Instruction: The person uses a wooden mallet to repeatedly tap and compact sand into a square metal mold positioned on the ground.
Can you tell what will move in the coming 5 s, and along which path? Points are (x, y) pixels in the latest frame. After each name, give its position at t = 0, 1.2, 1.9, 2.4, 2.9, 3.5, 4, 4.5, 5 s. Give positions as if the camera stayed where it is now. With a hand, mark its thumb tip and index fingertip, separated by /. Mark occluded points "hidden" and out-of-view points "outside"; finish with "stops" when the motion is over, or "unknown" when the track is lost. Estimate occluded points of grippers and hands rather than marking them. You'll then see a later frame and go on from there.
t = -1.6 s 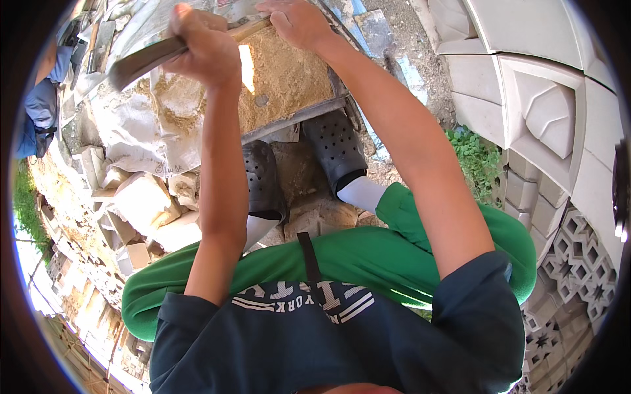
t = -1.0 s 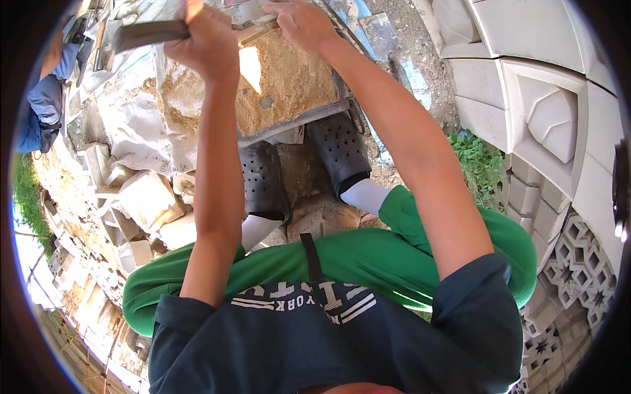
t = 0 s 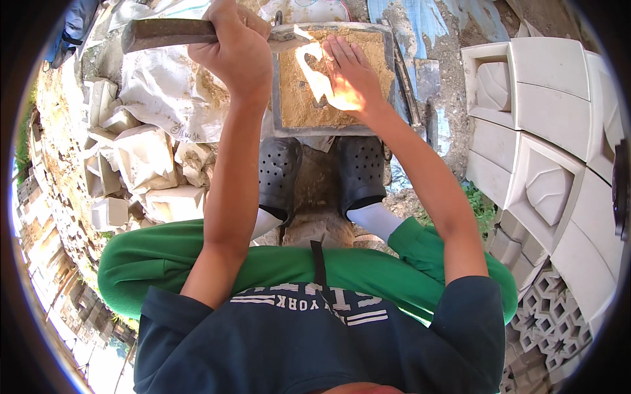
hammer with wooden handle and flat metal head: (209, 33) (293, 5) outside outside outside outside outside outside outside
left hand: outside/(231, 42) outside outside/(311, 2) outside/(326, 8) outside outside outside outside outside
right hand: (327, 76)/(327, 47) (349, 45)/(340, 24) (352, 42)/(350, 19) stops

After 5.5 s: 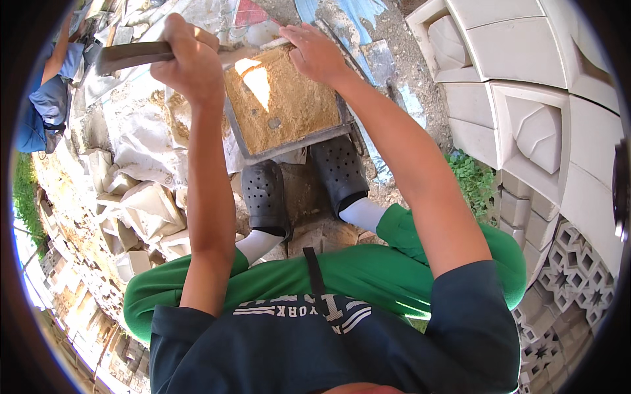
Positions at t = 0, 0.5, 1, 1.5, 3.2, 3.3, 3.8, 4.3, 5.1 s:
hammer with wooden handle and flat metal head: (174, 50) (197, 58) (187, 39) (229, 25) (256, 35) (254, 28) (275, 26) (296, 24) (345, 38)
left hand: (182, 17)/(205, 45) (197, 28)/(211, 54) (202, 17)/(218, 32) (238, 8)/(243, 25) (252, 33)/(253, 28) (261, 34)/(258, 29) (302, 96)/(255, 69) (292, 89)/(265, 52) (295, 92)/(291, 62)
right hand: (294, 49)/(286, 29) (293, 50)/(284, 30) (294, 51)/(284, 30) (297, 49)/(284, 29) (207, 26)/(221, 26) (204, 20)/(223, 28) outside (266, 1)/(299, 29) outside/(360, 33)

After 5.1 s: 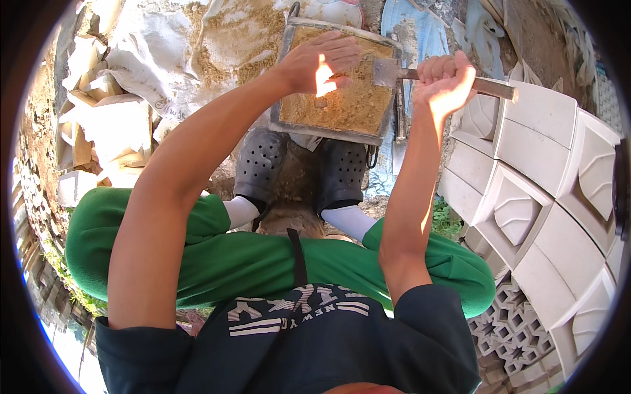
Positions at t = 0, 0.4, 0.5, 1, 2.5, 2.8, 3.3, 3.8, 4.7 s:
hammer with wooden handle and flat metal head: (442, 79) (423, 66) (437, 69) (463, 90) (425, 63) (418, 59) (424, 47) (408, 30) (423, 66)
left hand: (347, 83)/(362, 57) (344, 70)/(348, 33) (342, 67)/(340, 28) (353, 92)/(350, 54) (340, 83)/(325, 32) (341, 83)/(325, 35) (340, 84)/(327, 34) (340, 86)/(321, 33) (343, 87)/(329, 37)
right hand: (462, 53)/(455, 84) (439, 39)/(435, 72) (443, 41)/(439, 74) (493, 68)/(477, 101) (410, 18)/(408, 53) (419, 17)/(418, 52) (414, 11)/(416, 48) (403, 7)/(390, 32) (435, 34)/(429, 71)

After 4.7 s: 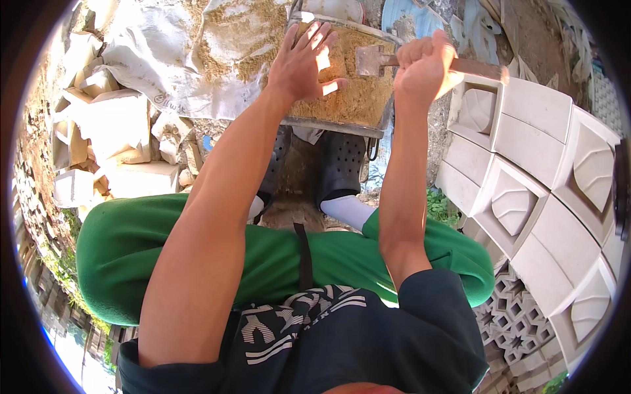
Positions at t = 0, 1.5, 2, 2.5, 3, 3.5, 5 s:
hammer with wooden handle and flat metal head: (430, 63) (445, 65) (439, 64) (432, 53) (425, 53) (423, 51) (414, 20)
right hand: (442, 33)/(435, 69) (436, 28)/(435, 63) (428, 27)/(428, 62) (433, 20)/(430, 55) (427, 24)/(421, 58) (423, 21)/(417, 56) outside/(393, 22)

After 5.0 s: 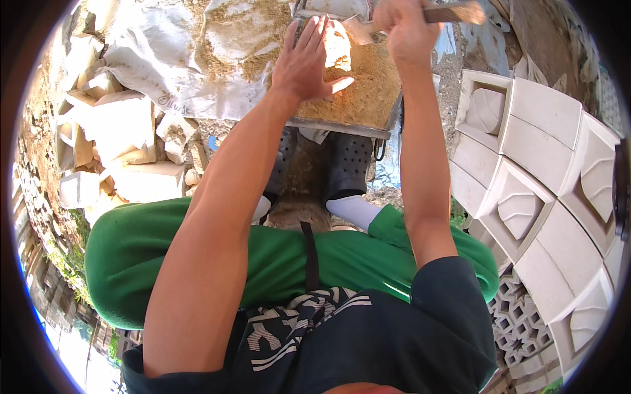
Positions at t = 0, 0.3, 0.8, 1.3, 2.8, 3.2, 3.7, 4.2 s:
hammer with wooden handle and flat metal head: (412, 19) (415, 29) (430, 52) (422, 43) (424, 43) (425, 20) (421, 20) (428, 31)
right hand: outside/(391, 22) outside/(407, 30) (440, 17)/(435, 49) (423, 7)/(422, 35) (459, 12)/(452, 42) outside/(436, 24) outside/(441, 9) outside/(438, 35)

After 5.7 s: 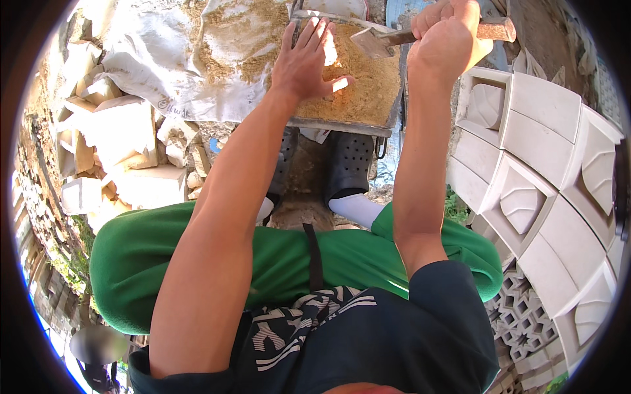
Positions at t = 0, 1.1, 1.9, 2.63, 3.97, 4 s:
hammer with wooden handle and flat metal head: (434, 34) (425, 33) (429, 39) (432, 41) outside outside
left hand: (350, 77)/(327, 22) (351, 78)/(327, 24) (350, 78)/(326, 24) (347, 78)/(324, 24) (326, 61)/(281, 29) (326, 61)/(282, 31)
right hand: outside/(435, 12) outside/(447, 22) (449, 3)/(440, 33) (455, 4)/(448, 38) outside outside

